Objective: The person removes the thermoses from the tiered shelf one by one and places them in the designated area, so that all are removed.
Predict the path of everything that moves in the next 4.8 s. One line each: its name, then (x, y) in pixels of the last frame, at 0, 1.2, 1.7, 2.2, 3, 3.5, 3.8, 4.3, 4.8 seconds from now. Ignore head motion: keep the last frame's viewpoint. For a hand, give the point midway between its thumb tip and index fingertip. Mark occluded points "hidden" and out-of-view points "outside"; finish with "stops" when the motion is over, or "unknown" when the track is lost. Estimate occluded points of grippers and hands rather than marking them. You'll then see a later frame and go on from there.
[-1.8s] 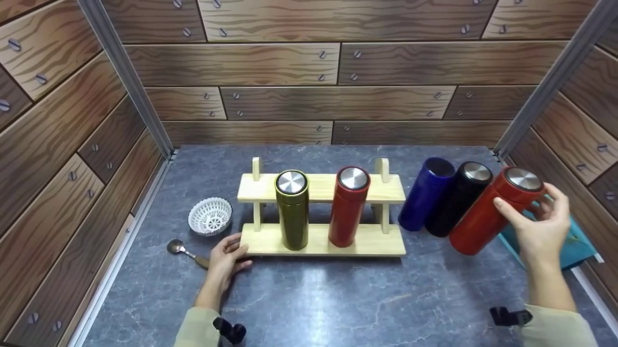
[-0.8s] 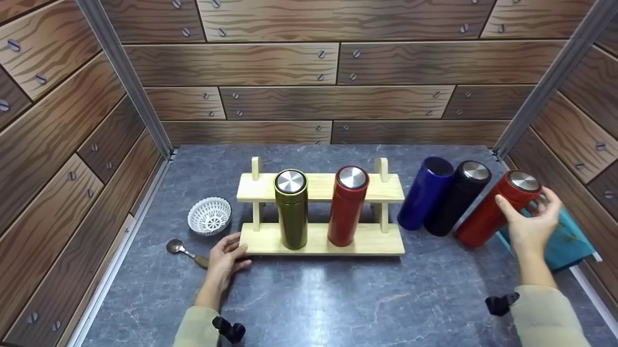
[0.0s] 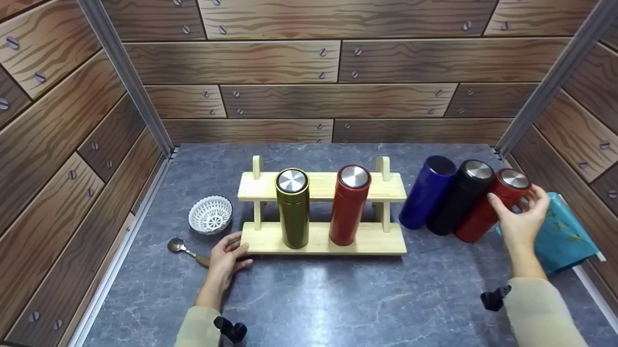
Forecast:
right hand: (512, 193) (514, 216) (498, 222) (460, 224) (408, 219) (382, 214) (373, 209) (363, 208) (358, 209)

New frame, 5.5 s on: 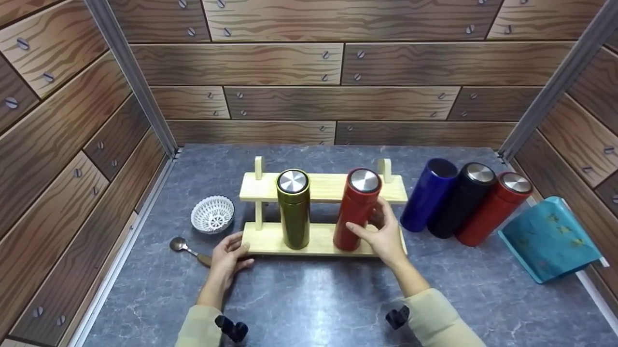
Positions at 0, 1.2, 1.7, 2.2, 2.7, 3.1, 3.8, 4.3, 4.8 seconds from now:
red thermos with steel lid: (356, 210) (382, 210) (403, 210) (427, 210) (445, 211) (450, 214) (442, 219) (438, 221) (438, 222)
right hand: (366, 213) (390, 216) (411, 216) (435, 217) (452, 217) (458, 220) (450, 225) (445, 226) (445, 229)

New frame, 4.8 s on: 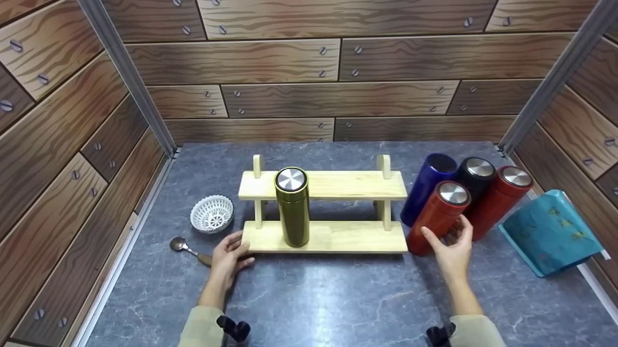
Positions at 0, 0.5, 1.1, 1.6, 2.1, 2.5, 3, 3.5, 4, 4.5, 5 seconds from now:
right hand: (445, 225) (460, 236) (446, 243) (412, 238) (386, 234) (370, 228) (349, 225) (329, 221) (313, 214) (306, 209) (311, 209)

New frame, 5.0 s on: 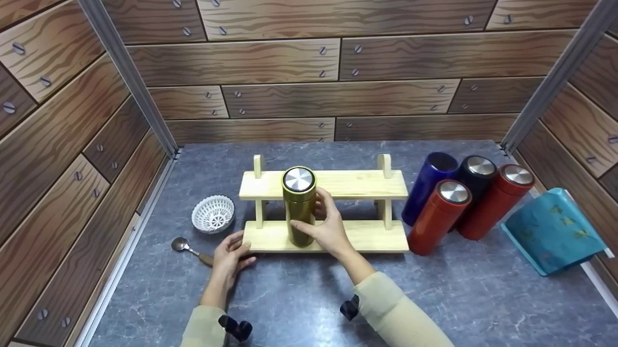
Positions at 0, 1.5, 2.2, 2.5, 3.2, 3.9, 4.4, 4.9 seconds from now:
olive green thermos with steel lid: (300, 206) (355, 221) (393, 224) (411, 227) (452, 237) (481, 229) (479, 225) (478, 225)
right hand: (311, 208) (365, 226) (403, 230) (420, 233) (460, 242) (490, 234) (487, 226) (484, 229)

